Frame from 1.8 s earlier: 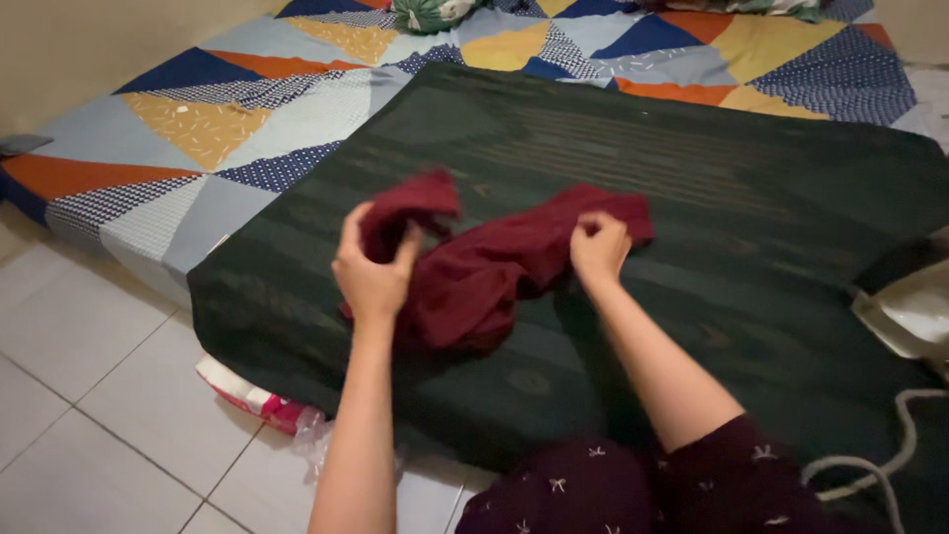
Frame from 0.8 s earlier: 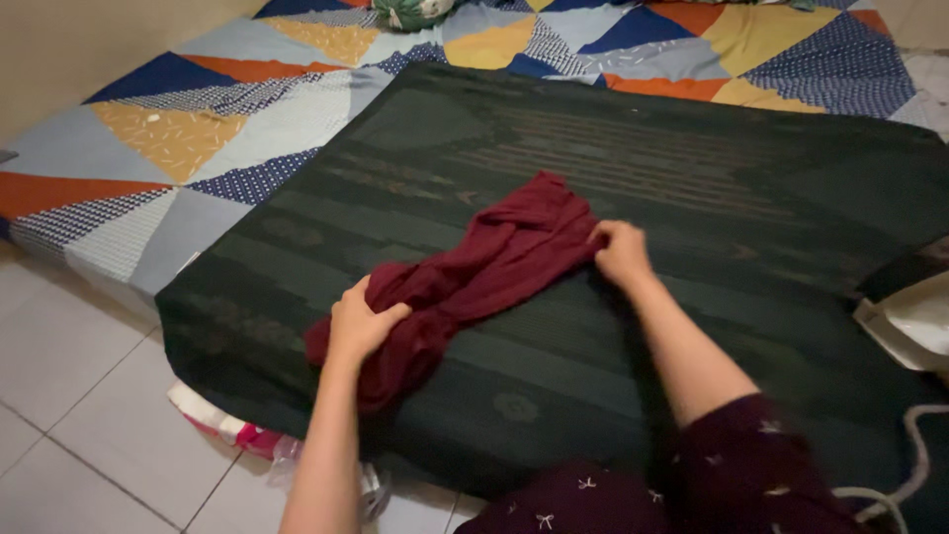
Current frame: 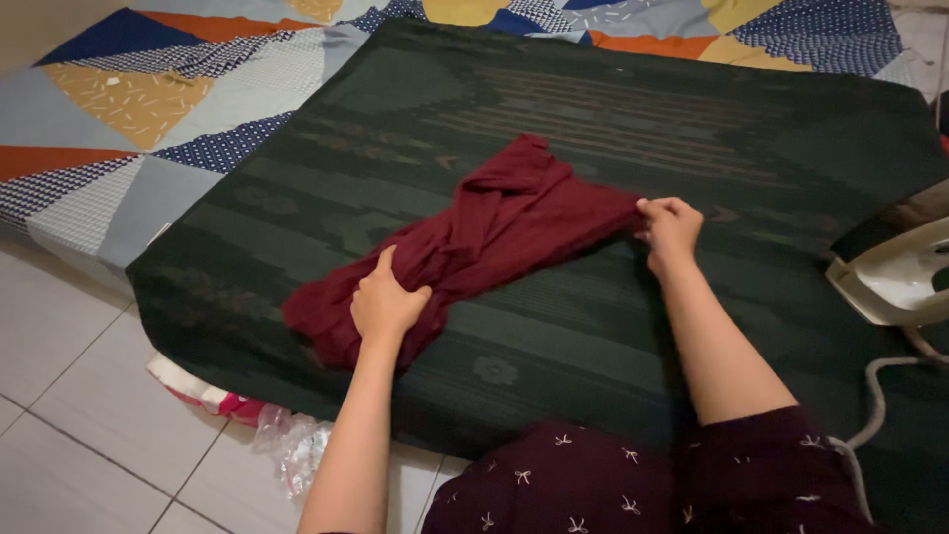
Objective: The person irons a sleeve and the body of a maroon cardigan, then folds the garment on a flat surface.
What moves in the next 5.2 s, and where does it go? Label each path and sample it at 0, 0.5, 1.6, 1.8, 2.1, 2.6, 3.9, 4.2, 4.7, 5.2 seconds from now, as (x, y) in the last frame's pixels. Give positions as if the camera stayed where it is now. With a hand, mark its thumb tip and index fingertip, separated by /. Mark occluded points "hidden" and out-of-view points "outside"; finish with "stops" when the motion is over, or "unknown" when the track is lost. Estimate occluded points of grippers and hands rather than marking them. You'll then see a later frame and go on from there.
maroon cardigan: (467, 245) (470, 246) (452, 244) (439, 246) (433, 249) (437, 246) (545, 102) (535, 115) (535, 249) (509, 243)
left hand: (426, 293)/(390, 244) (421, 291)/(384, 243) (422, 287)/(386, 239) (420, 285)/(384, 237) (417, 284)/(381, 237) (413, 285)/(376, 239) (255, 10)/outside (263, 118)/(190, 66) (378, 296)/(333, 263) (625, 275)/(626, 281)
right hand: (638, 203)/(642, 205) (638, 217)/(639, 212) (568, 178)/(567, 166) (535, 185)/(536, 173) (526, 188)/(532, 178) (537, 175)/(543, 165) (871, 58)/(879, 28) (862, 143)/(857, 128) (717, 295)/(725, 289) (711, 279)/(693, 286)

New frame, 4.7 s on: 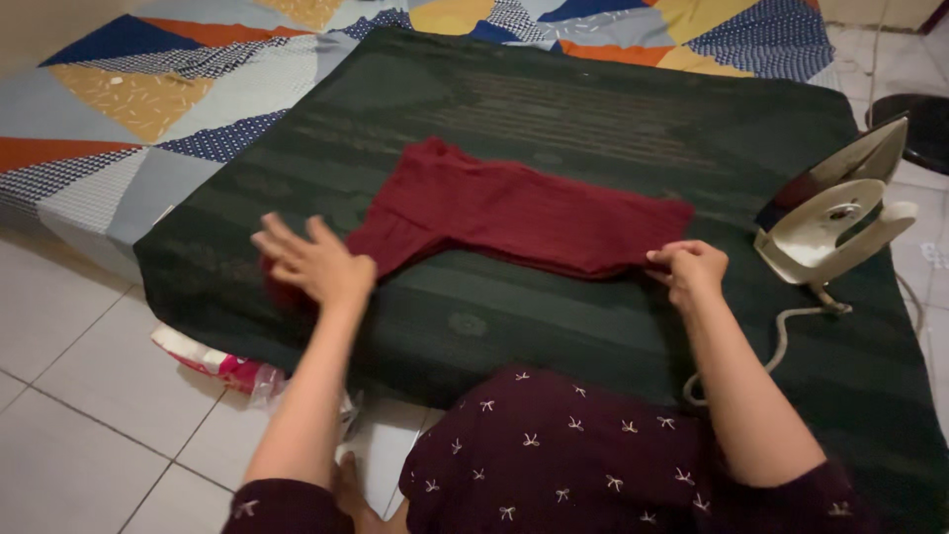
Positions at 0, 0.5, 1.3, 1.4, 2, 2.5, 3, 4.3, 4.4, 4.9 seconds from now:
maroon cardigan: (497, 212) (477, 214) (481, 216) (484, 218) (480, 206) (487, 223) (486, 225) (518, 193) (513, 201) (498, 203)
left hand: (359, 255)/(318, 223) (578, 239)/(581, 248) (622, 271)/(604, 272) (624, 273)/(607, 275) (571, 219)/(559, 242) (457, 177)/(449, 154) (401, 145)/(404, 136) (353, 276)/(318, 264) (343, 299)/(311, 287) (334, 256)/(352, 250)
right hand: (655, 253)/(661, 247) (648, 238)/(635, 246) (659, 221)/(678, 185) (668, 216)/(682, 192) (658, 204)/(684, 166) (588, 196)/(605, 182) (615, 203)/(634, 196) (454, 225)/(445, 206) (443, 239)/(431, 204) (402, 286)/(374, 231)

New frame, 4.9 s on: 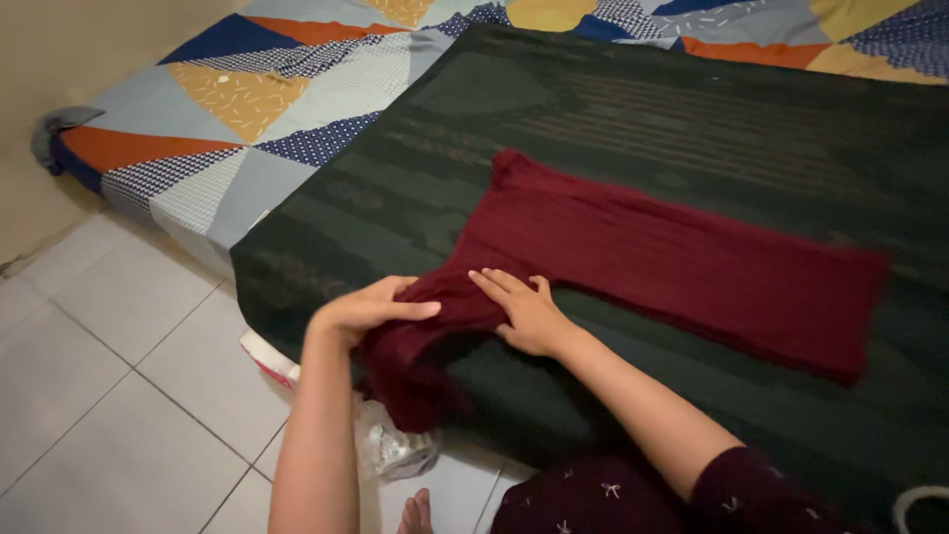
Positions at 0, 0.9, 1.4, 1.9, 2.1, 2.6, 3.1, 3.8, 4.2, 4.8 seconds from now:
maroon cardigan: (623, 255) (646, 252) (644, 254) (642, 251) (645, 250) (638, 254) (638, 249) (645, 258) (648, 258) (652, 264)
left hand: (433, 310)/(451, 297) (512, 239)/(499, 202) (512, 221)/(502, 213) (510, 216)/(492, 204) (511, 216)/(493, 204) (558, 223)/(559, 210) (550, 217)/(553, 203) (504, 223)/(503, 210) (504, 223)/(481, 206) (489, 205)/(477, 215)
right hand: (498, 335)/(474, 272) (682, 176)/(689, 175) (658, 177)/(678, 162) (762, 163)/(723, 156) (753, 150)/(714, 160) (673, 218)/(680, 197) (711, 170)/(688, 154) (782, 268)/(766, 256) (794, 303)/(769, 282) (570, 278)/(574, 239)

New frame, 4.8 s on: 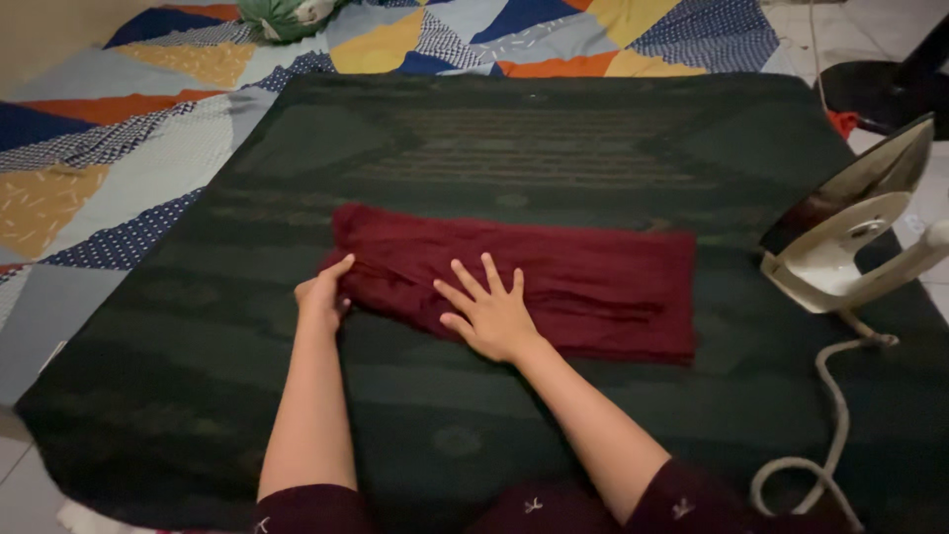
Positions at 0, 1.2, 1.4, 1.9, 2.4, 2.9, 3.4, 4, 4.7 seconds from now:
maroon cardigan: (522, 282) (581, 289) (587, 291) (570, 290) (643, 288) (642, 291) (634, 295) (654, 300) (667, 317)
left hand: (349, 256)/(340, 267) (523, 261)/(502, 226) (507, 252)/(478, 217) (501, 266)/(480, 245) (723, 333)/(689, 278) (687, 319)/(646, 251) (600, 226)/(602, 219) (641, 285)/(613, 277) (646, 348)/(622, 289)
right hand: (444, 318)/(440, 276) (566, 255)/(596, 204) (520, 267)/(541, 214) (546, 253)/(562, 220) (701, 256)/(685, 248) (665, 249)/(687, 209) (649, 273)/(658, 244) (665, 273)/(685, 224) (722, 283)/(683, 302)

